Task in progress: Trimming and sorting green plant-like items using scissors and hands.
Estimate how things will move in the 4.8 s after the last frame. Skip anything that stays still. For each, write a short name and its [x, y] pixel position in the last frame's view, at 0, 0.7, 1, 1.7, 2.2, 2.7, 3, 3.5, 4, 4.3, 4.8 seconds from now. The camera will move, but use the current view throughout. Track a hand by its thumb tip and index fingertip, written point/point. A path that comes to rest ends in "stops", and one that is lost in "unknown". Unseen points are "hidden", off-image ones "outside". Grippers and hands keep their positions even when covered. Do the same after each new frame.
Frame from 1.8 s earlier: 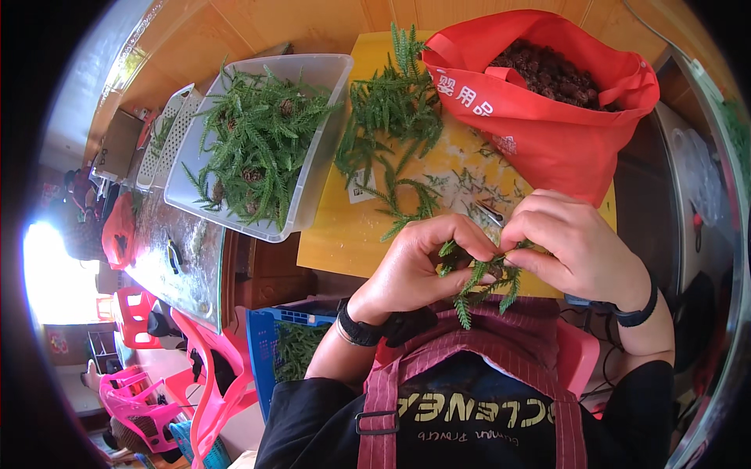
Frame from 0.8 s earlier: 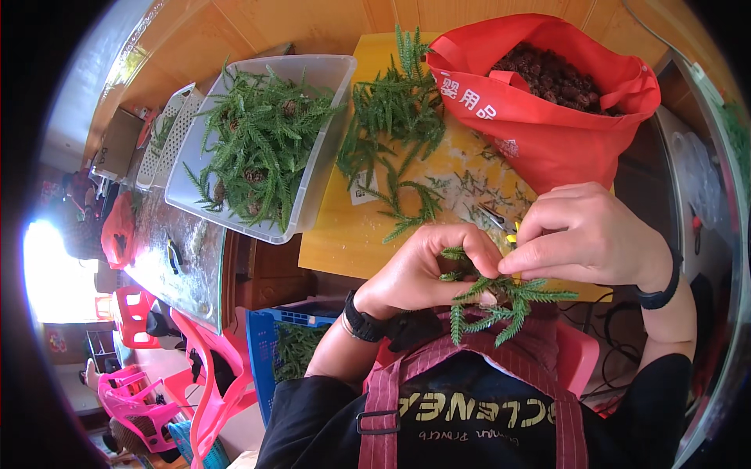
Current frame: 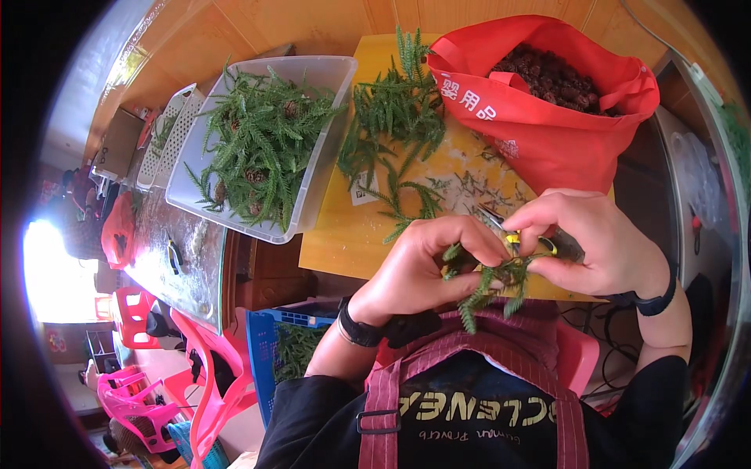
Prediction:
green sprig bundle with pine cone: [490, 279] [496, 305] [496, 300] [497, 304] [491, 279] [498, 306] [495, 293] [494, 298] [493, 292] [489, 274] [494, 297]
left hand: [488, 279]/[489, 266] [487, 311]/[484, 279] [490, 307]/[487, 278] [489, 311]/[488, 278] [498, 288]/[491, 271] [491, 310]/[490, 277] [497, 300]/[489, 274] [494, 307]/[482, 272] [495, 296]/[485, 272] [489, 272]/[487, 264] [493, 305]/[484, 273]
right hand: [537, 261]/[530, 243] [524, 290]/[507, 270] [519, 284]/[524, 266] [531, 277]/[515, 266] [528, 262]/[539, 249] [531, 274]/[524, 265] [530, 271]/[537, 259] [537, 253]/[523, 236] [529, 267]/[540, 254] [539, 244]/[540, 228] [531, 264]/[522, 251]

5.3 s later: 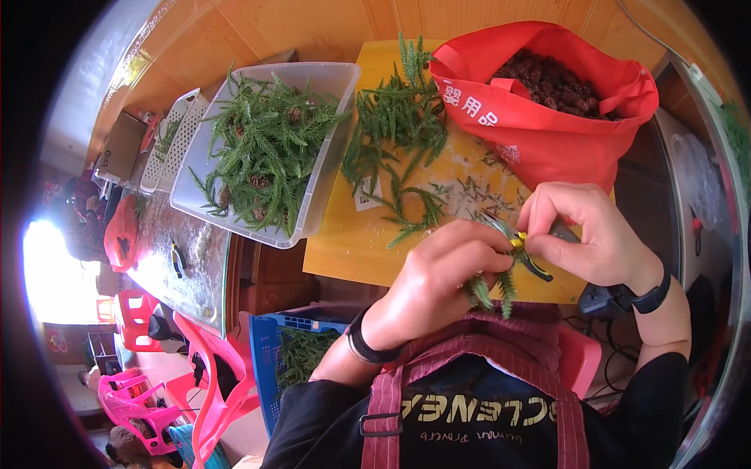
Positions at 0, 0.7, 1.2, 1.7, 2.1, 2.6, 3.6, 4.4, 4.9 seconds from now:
green sprig bundle with pine cone: [490, 277] [499, 299] [486, 264] [489, 265] [488, 297] [486, 285] [477, 250] [478, 263] [479, 256]
yellow and black long-nose pliers: [515, 240] [515, 240] [515, 240] [515, 240] [515, 240] [515, 240] [511, 223] [497, 231] [509, 220]
left hand: [487, 275]/[500, 266] [492, 302]/[482, 272] [474, 265]/[484, 256] [477, 276]/[494, 270] [477, 301]/[474, 300] [479, 279]/[469, 257] [475, 250]/[476, 228] [485, 269]/[484, 243] [480, 261]/[478, 236]
right hand: [533, 260]/[540, 249] [521, 263]/[516, 253] [511, 239]/[523, 234] [509, 248]/[518, 245] [530, 266]/[532, 239] [526, 262]/[535, 247] [536, 255]/[539, 248] [511, 268]/[520, 260] [523, 257]/[530, 252]

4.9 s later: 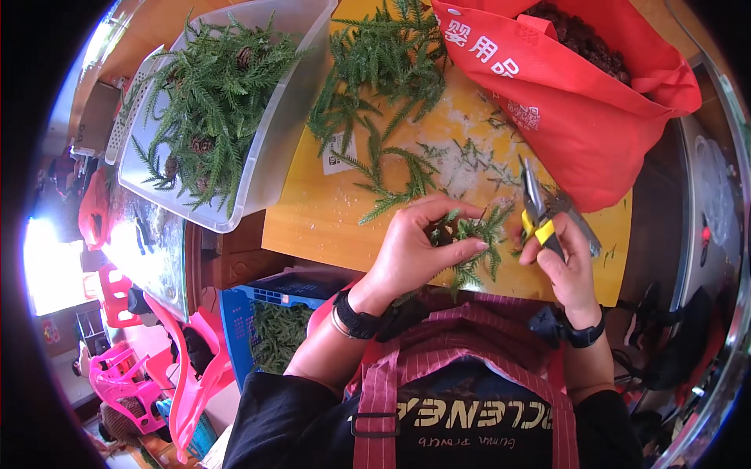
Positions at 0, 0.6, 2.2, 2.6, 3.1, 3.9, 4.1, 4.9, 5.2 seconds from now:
green sprig bundle with pine cone: [475, 242] [471, 250] [484, 258] [476, 232] [470, 228] [466, 234] [465, 238] [472, 268] [457, 246]
yellow and black long-nose pliers: [539, 220] [509, 231] [510, 214] [552, 244] [534, 234] [536, 249] [535, 255] [531, 305] [523, 303]
left hand: [476, 249]/[476, 216] [482, 255]/[484, 220] [483, 280]/[484, 246] [468, 237]/[470, 211] [467, 232]/[469, 210] [461, 230]/[464, 216] [462, 232]/[469, 218] [471, 264]/[475, 251] [453, 244]/[453, 228]
right hand: [531, 251]/[539, 243] [510, 258]/[518, 251] [524, 241]/[537, 229] [546, 275]/[566, 264] [541, 258]/[565, 256] [543, 272]/[569, 267] [545, 282]/[568, 275] [561, 324]/[540, 331] [551, 334]/[533, 335]

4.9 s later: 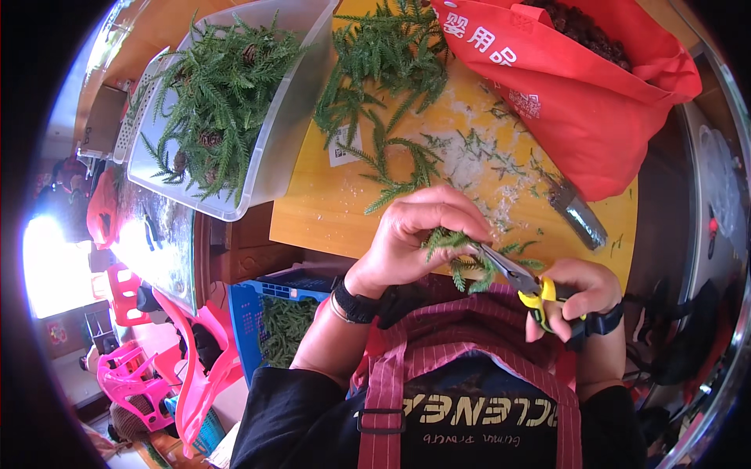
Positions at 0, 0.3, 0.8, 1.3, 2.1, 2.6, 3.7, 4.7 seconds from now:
green sprig bundle with pine cone: [475, 254] [460, 232] [457, 232] [456, 235] [456, 240] [457, 238] [461, 232] [460, 228]
yellow and black long-nose pliers: [535, 292] [528, 289] [533, 233] [529, 235] [530, 241] [529, 243] [531, 233] [539, 231]
left hand: [474, 250]/[478, 238] [455, 231]/[456, 215] [455, 224]/[460, 208] [458, 227]/[457, 213] [458, 231]/[462, 219] [459, 229]/[461, 219] [462, 225]/[463, 208] [472, 236]/[467, 212]
right hand: [566, 312]/[545, 320] [556, 322]/[538, 324] [540, 264]/[550, 251] [537, 262]/[549, 251] [539, 264]/[554, 259] [540, 266]/[549, 260] [540, 262]/[550, 253] [552, 251]/[559, 241]

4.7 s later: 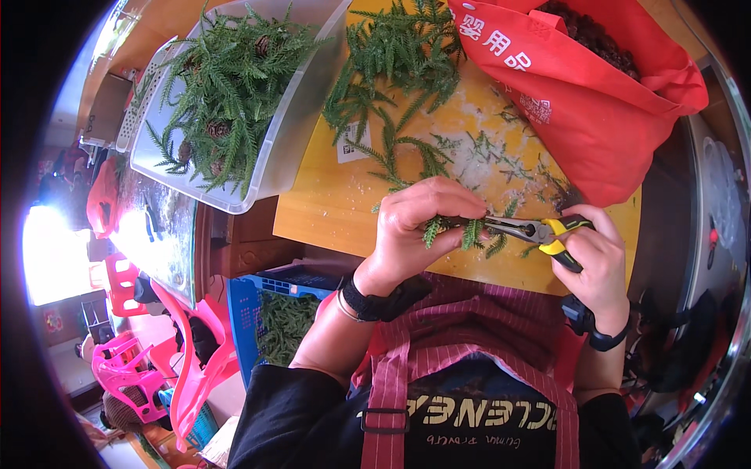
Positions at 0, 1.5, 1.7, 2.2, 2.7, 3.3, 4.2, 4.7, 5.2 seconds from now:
green sprig bundle with pine cone: [469, 229] [494, 243] [499, 244] [503, 248] [518, 285] [533, 298] [482, 207] [494, 214] [501, 224]
yellow and black long-nose pliers: [546, 234] [553, 222] [554, 225] [553, 232] [556, 223] [526, 222] [531, 228] [534, 229] [526, 237]
left hand: [480, 238]/[477, 214] [492, 254]/[494, 220] [491, 252]/[501, 228] [491, 253]/[491, 237] [499, 299]/[511, 268] [509, 281]/[512, 261] [479, 214]/[469, 193] [481, 222]/[478, 202] [482, 231]/[479, 211]
right hand: [558, 255]/[565, 246] [535, 263]/[545, 234] [532, 264]/[541, 234] [534, 262]/[542, 240] [537, 263]/[537, 237] [528, 268]/[512, 250] [534, 258]/[545, 247] [531, 261]/[546, 254] [528, 266]/[544, 257]

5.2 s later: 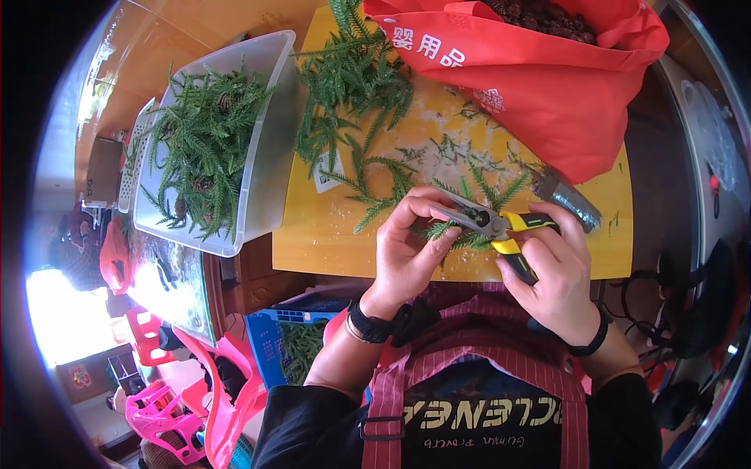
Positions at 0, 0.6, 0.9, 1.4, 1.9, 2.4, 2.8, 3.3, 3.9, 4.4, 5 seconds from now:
green sprig bundle with pine cone: [472, 223] [472, 230] [473, 233] [466, 231] [451, 219] [436, 224] [443, 235] [443, 262] [449, 280] [448, 284] [449, 275]
yellow and black long-nose pliers: [501, 230] [497, 238] [497, 239] [486, 239] [470, 222] [504, 192] [538, 213] [547, 221] [554, 234] [559, 230] [552, 236]
left hand: [455, 233]/[447, 215] [458, 242]/[449, 228] [462, 242]/[453, 232] [449, 232]/[442, 226] [436, 221]/[427, 216] [419, 210]/[422, 197] [423, 215]/[431, 202] [435, 232]/[448, 233] [444, 242]/[459, 250] [448, 245]/[464, 259] [449, 242]/[460, 246]
right hand: [509, 259]/[523, 246] [501, 273]/[517, 257] [503, 277]/[519, 261] [495, 283]/[511, 261] [487, 267]/[496, 244] [530, 238]/[536, 218] [580, 239]/[585, 221] [592, 225]/[597, 215] [599, 239]/[604, 221] [601, 229]/[607, 216] [591, 253]/[593, 232]

